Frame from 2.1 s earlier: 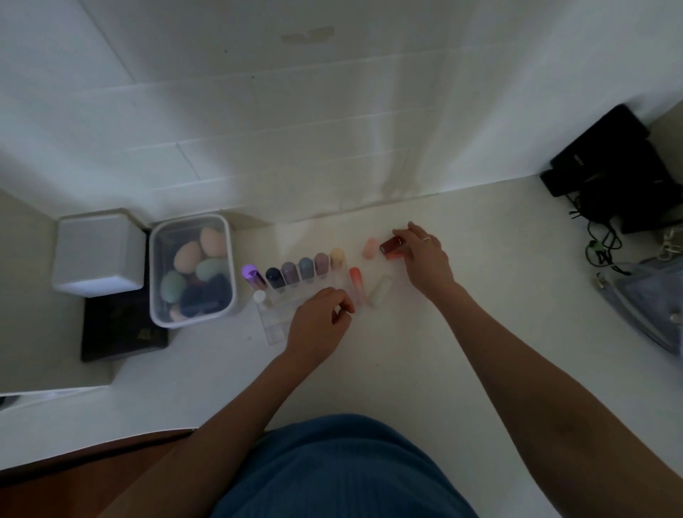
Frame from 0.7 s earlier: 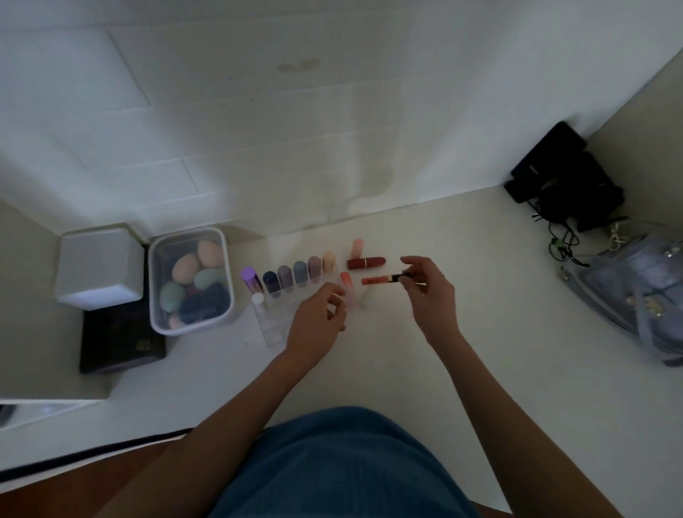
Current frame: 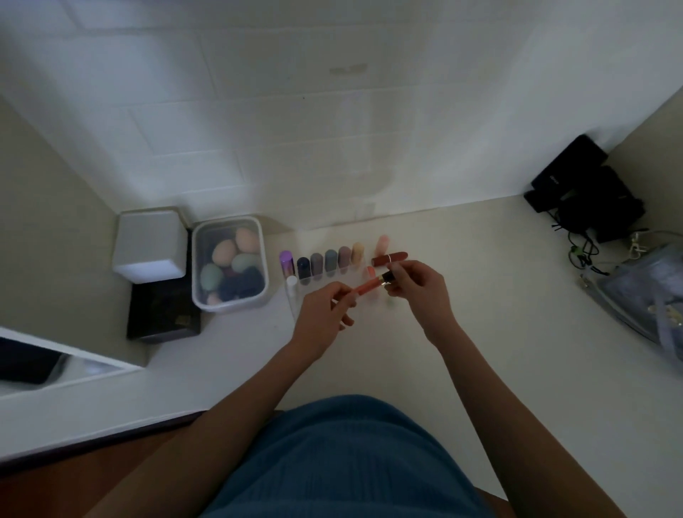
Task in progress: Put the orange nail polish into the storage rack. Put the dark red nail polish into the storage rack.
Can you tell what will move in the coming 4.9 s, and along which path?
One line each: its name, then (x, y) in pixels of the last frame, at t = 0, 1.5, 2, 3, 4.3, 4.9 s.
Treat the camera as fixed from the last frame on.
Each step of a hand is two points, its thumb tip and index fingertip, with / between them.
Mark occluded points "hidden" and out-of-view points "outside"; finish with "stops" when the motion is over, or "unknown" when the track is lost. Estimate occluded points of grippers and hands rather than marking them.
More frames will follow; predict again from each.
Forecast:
orange nail polish with black cap: (374, 283) (306, 282) stops
dark red nail polish: (390, 258) (390, 258) (387, 263) (381, 302) (365, 297) (362, 291)
left hand: (351, 292)/(355, 296) (351, 301)/(346, 315) (347, 304)/(344, 316) (371, 308)/(370, 297) (356, 304)/(355, 303) (350, 299)/(355, 301)
right hand: (395, 269)/(388, 270) (399, 265)/(398, 256) (402, 263)/(400, 256) (398, 301)/(390, 287) (385, 286)/(385, 266) (389, 282)/(381, 269)

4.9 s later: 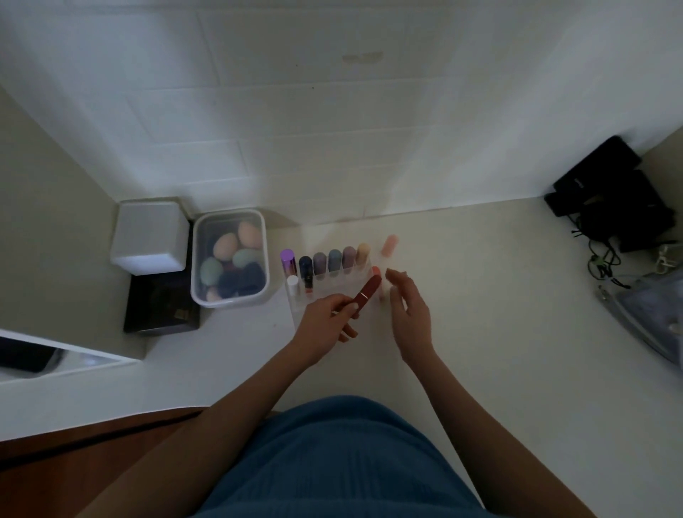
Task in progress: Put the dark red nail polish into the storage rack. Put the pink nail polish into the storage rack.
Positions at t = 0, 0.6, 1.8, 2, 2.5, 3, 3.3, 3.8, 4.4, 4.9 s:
dark red nail polish: (366, 293) (364, 291) (322, 280) stops
coral pink nail polish: (377, 272) (377, 272) (377, 272) (377, 272) (379, 277) (364, 279) (357, 289) (350, 269) (338, 277) (338, 277)
left hand: (353, 302)/(357, 304) (350, 304)/(352, 297) (339, 317)/(346, 318) (339, 317)/(346, 318) (339, 317)/(345, 319) (355, 291)/(366, 292) (354, 304)/(354, 296) (328, 301)/(326, 298) (329, 301)/(328, 299) (329, 305)/(328, 305)
right hand: (394, 286)/(386, 271) (382, 280)/(388, 279) (378, 272)/(383, 260) (373, 274)/(375, 253) (378, 287)/(373, 260) (352, 303)/(365, 260) (362, 288)/(365, 273) (359, 263)/(352, 253) (354, 270)/(336, 264) (395, 257)/(381, 242)

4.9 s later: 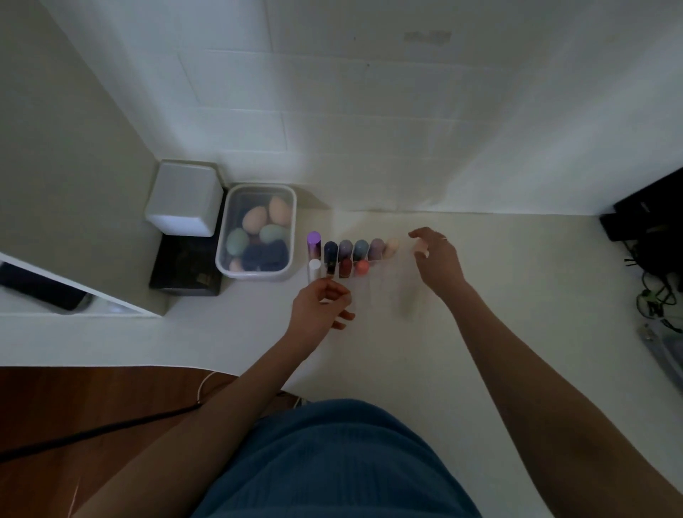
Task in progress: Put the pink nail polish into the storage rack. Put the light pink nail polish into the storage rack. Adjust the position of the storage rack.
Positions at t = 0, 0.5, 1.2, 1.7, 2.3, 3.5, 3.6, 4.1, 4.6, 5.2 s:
orange nail polish with black cap: (331, 267) (331, 267) (331, 267) (331, 267) (331, 267) (331, 267) (331, 267) (331, 267) (329, 257) (318, 218)
dark red nail polish: (346, 268) (346, 268) (346, 268) (346, 268) (346, 268) (346, 268) (346, 268) (346, 268) (343, 260) (332, 219)
coral pink nail polish: (362, 268) (362, 268) (362, 268) (362, 268) (362, 268) (362, 268) (362, 268) (362, 268) (359, 261) (348, 219)
light pink nail polish: (420, 247) (417, 273) (365, 312) (365, 334) (373, 329) (393, 264) (391, 266) (391, 266) (389, 264) (376, 223)
pale greenish-white tube: (408, 304) (408, 304) (412, 297) (402, 289) (376, 268) (376, 268) (376, 268) (376, 268) (374, 264) (362, 221)
clear plastic storage rack: (354, 281) (354, 281) (354, 281) (354, 281) (354, 281) (354, 281) (354, 281) (354, 281) (350, 276) (338, 232)
left hand: (348, 295)/(347, 294) (373, 289)/(378, 289) (365, 290)/(371, 301) (394, 302)/(400, 316) (383, 332)/(386, 321) (363, 302)/(376, 309) (362, 303)/(375, 311) (357, 316)/(361, 327) (347, 314)/(338, 323) (338, 276)/(327, 264)
right hand: (423, 257)/(411, 239) (414, 268)/(429, 270) (406, 305)/(414, 287) (402, 291)/(407, 273) (378, 262)/(377, 258) (393, 262)/(395, 267) (392, 264)/(394, 270) (395, 286)/(404, 272) (388, 289)/(389, 278) (378, 245)/(377, 236)

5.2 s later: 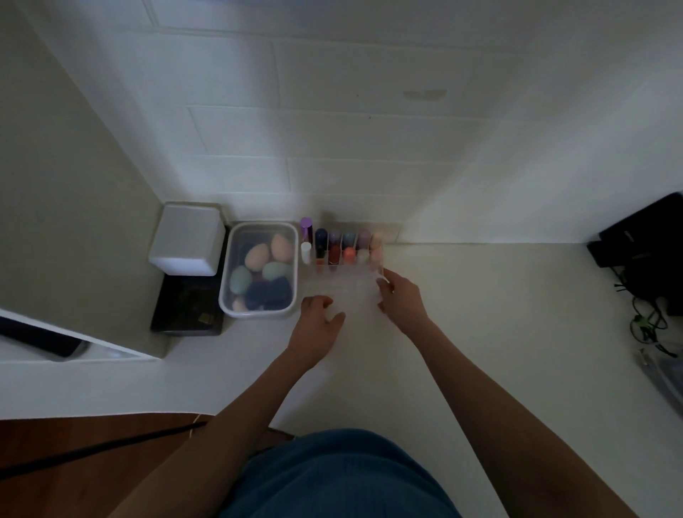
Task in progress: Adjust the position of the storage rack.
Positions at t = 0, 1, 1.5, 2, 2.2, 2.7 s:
left hand: (341, 311)/(328, 299) (332, 322)/(321, 308) (331, 322)/(321, 308) (331, 323)/(322, 307) (332, 322)/(322, 308) (329, 320)/(331, 281)
right hand: (380, 279)/(378, 269) (328, 242)/(318, 242) (323, 240)/(313, 237) (329, 239)/(324, 249) (328, 239)/(322, 248) (379, 268)/(394, 244)

